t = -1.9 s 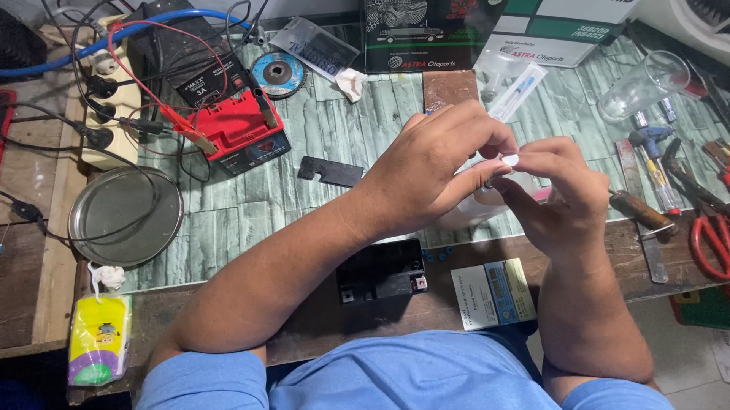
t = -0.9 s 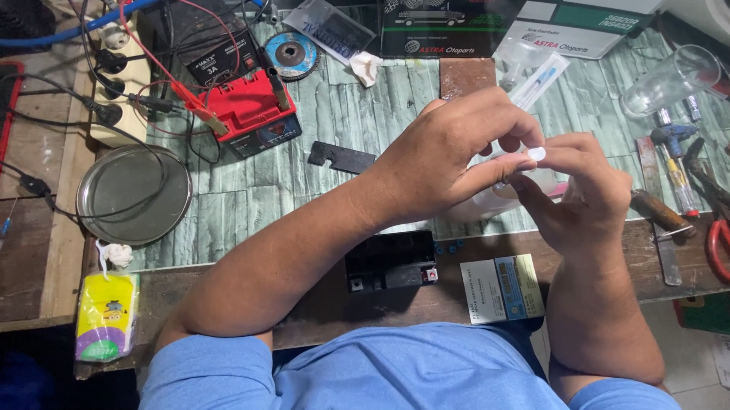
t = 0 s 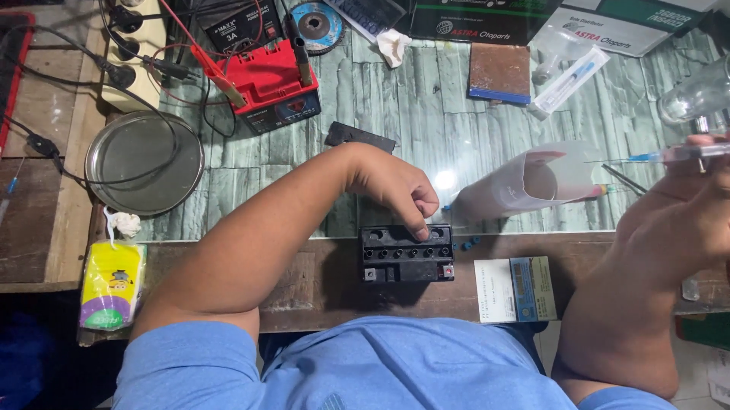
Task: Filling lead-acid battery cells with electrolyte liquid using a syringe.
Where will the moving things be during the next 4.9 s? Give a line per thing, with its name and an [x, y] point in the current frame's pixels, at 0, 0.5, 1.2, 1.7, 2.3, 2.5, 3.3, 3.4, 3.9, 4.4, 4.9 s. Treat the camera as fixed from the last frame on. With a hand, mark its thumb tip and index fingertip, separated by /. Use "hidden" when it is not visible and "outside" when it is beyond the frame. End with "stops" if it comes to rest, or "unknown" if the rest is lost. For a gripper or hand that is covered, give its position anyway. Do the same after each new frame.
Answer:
clear syringe with blue needle hub: [688, 154] [592, 237] [509, 239] [498, 241] [493, 246] [491, 247] [487, 247] [488, 247] [486, 247] [498, 246] [683, 217]
left hand: [423, 238]/[410, 205] [425, 235]/[414, 203] [427, 235]/[417, 204] [426, 236]/[416, 205] [426, 235]/[416, 206] [426, 235]/[416, 206] [428, 235]/[416, 204] [427, 235]/[416, 202] [427, 235]/[418, 200] [427, 236]/[416, 200] [492, 157]/[438, 125]
right hand: [725, 151]/[726, 143] [588, 228]/[683, 242] [506, 237]/[573, 244] [494, 245]/[560, 243] [495, 244]/[554, 249] [493, 246]/[553, 249] [494, 248]/[549, 252] [495, 246]/[549, 252] [497, 247]/[545, 251] [508, 244]/[563, 250] [712, 237]/outside

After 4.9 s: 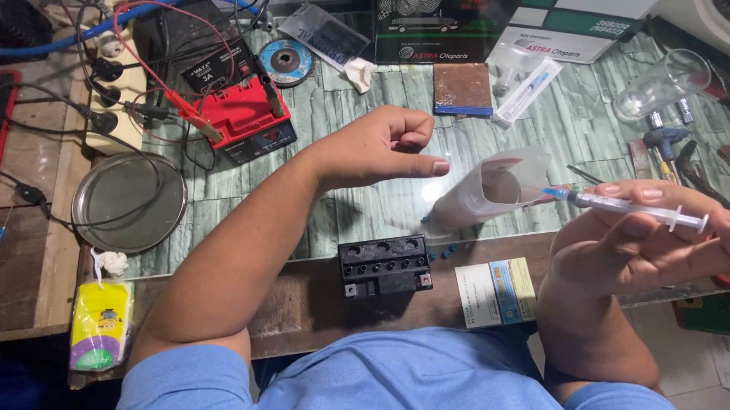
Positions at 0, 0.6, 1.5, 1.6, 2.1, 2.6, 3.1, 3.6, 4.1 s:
clear syringe with blue needle hub: [623, 207] [516, 172] [503, 176] [503, 178] [505, 180] [506, 180] [506, 179] stops
left hand: [448, 168]/[395, 143] [497, 170]/[491, 163] [503, 185]/[519, 159] [500, 187]/[517, 162] [507, 187]/[505, 177] [493, 183]/[499, 180] [503, 180]/[492, 178] [506, 182]/[490, 178] [505, 181]/[493, 169]
right hand: [650, 223]/outside [502, 177]/[526, 164] [499, 175]/[509, 166] [499, 176]/[508, 168] [492, 181]/[509, 177] stops

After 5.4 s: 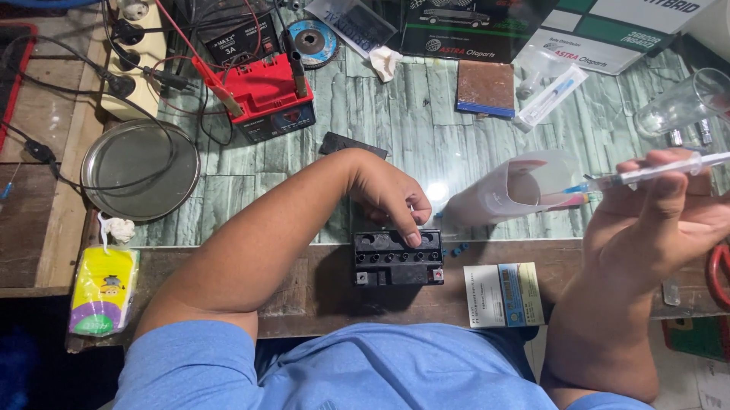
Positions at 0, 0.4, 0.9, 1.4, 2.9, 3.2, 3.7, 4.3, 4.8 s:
clear syringe with blue needle hub: [650, 173] [541, 225] [495, 235] [487, 242] [476, 250] [481, 247] [511, 239] [631, 201] [530, 183]
left hand: [416, 244]/[407, 217] [419, 244]/[406, 219] [419, 240]/[410, 215] [420, 239]/[411, 216] [422, 245]/[416, 223] [423, 245]/[418, 221] [420, 241]/[409, 213] [448, 157]/[443, 147] [534, 201]/[542, 179]
right hand: [669, 174]/[683, 166] [546, 230]/[613, 216] [501, 236]/[555, 233] [489, 245]/[547, 237] [482, 252]/[519, 250] [488, 249]/[532, 243] [523, 243]/[588, 227] [629, 205]/[682, 213] [515, 190]/[532, 178]

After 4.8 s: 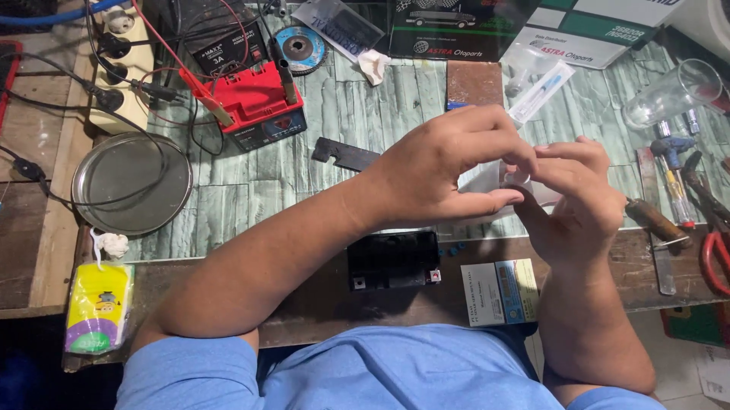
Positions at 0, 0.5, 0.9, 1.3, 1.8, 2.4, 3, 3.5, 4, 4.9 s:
clear syringe with blue needle hub: [517, 180] [518, 175] [522, 177] [522, 177] [522, 177] [524, 176] [522, 171] [614, 153] [664, 150] [540, 222]
left hand: [520, 198]/[526, 176] [518, 185]/[528, 169] [526, 179]/[526, 172] [524, 181]/[528, 171] [524, 180]/[530, 170] [526, 181]/[533, 168] [531, 190]/[544, 154] [439, 240]/[413, 225] [438, 244]/[409, 218] [440, 243]/[412, 215]
right hand: [503, 187]/[519, 174] [510, 177]/[520, 168] [514, 177]/[528, 171] [517, 175]/[526, 169] [517, 175]/[526, 171] [515, 178]/[526, 174] [513, 183]/[531, 175] [620, 164]/[656, 152] [682, 152]/[716, 144] [540, 234]/[592, 213]

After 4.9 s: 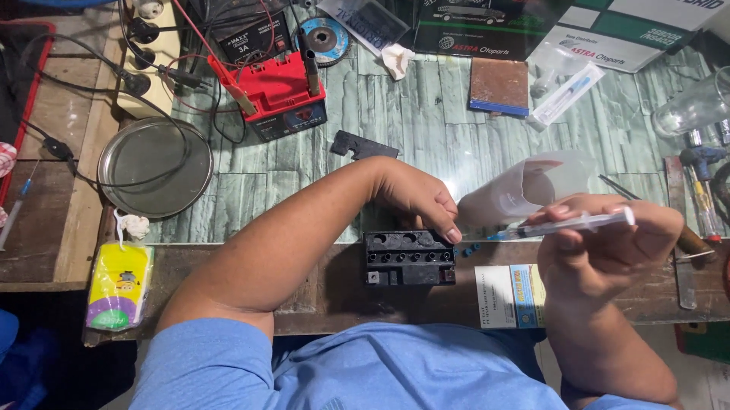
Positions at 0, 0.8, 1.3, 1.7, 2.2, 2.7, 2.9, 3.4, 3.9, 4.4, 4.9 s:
clear syringe with blue needle hub: [563, 225] [498, 245] [491, 247] [486, 247] [482, 247] [506, 249] [589, 246] [600, 163] [562, 159] [561, 160] [567, 155]
left hand: [456, 241]/[429, 212] [457, 240]/[432, 211] [457, 241]/[433, 209] [458, 240]/[432, 211] [458, 241]/[434, 213] [455, 234]/[427, 202] [426, 214]/[418, 177] [590, 193]/[603, 148] [547, 174]/[554, 160] [551, 171]/[548, 162] [546, 172]/[557, 161]
right hand: [563, 237]/[620, 219] [499, 248]/[558, 243] [497, 249]/[547, 244] [494, 249]/[535, 243] [495, 247]/[527, 242] [522, 251]/[572, 251] [606, 288]/[680, 236] [614, 173]/[610, 132] [585, 162]/[577, 150] [579, 168]/[569, 154] [579, 162]/[590, 140]

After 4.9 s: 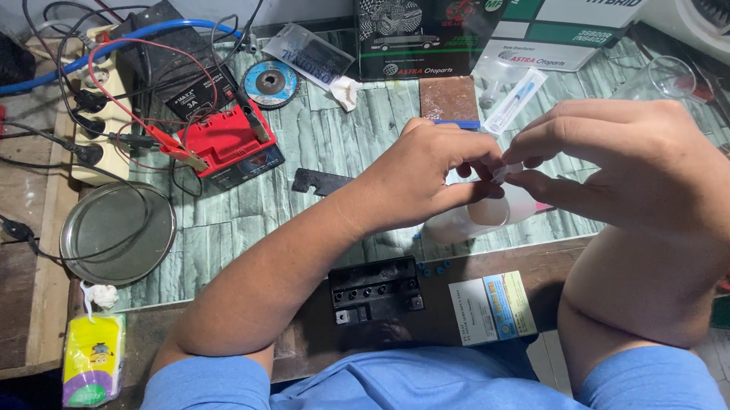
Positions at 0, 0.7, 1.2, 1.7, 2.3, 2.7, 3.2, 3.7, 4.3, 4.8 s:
clear syringe with blue needle hub: [502, 173] [504, 173] [505, 173] [506, 176] [513, 169] [526, 168] [569, 146] [590, 148] [564, 247] [478, 266]
left hand: [489, 189]/[496, 178] [499, 194]/[494, 185] [500, 194]/[498, 184] [481, 195]/[490, 190] [508, 199]/[486, 147] [488, 181]/[470, 117] [419, 209]/[383, 199] [406, 262]/[372, 238] [402, 266]/[374, 234] [401, 264]/[374, 229]
right hand: [511, 180]/[516, 159] [517, 164]/[518, 150] [516, 173]/[521, 147] [518, 177]/[510, 148] [517, 182]/[506, 153] [526, 181]/[526, 131] [566, 154]/[581, 108] [612, 145]/[601, 128] [576, 249]/[619, 236] [483, 275]/[534, 259]

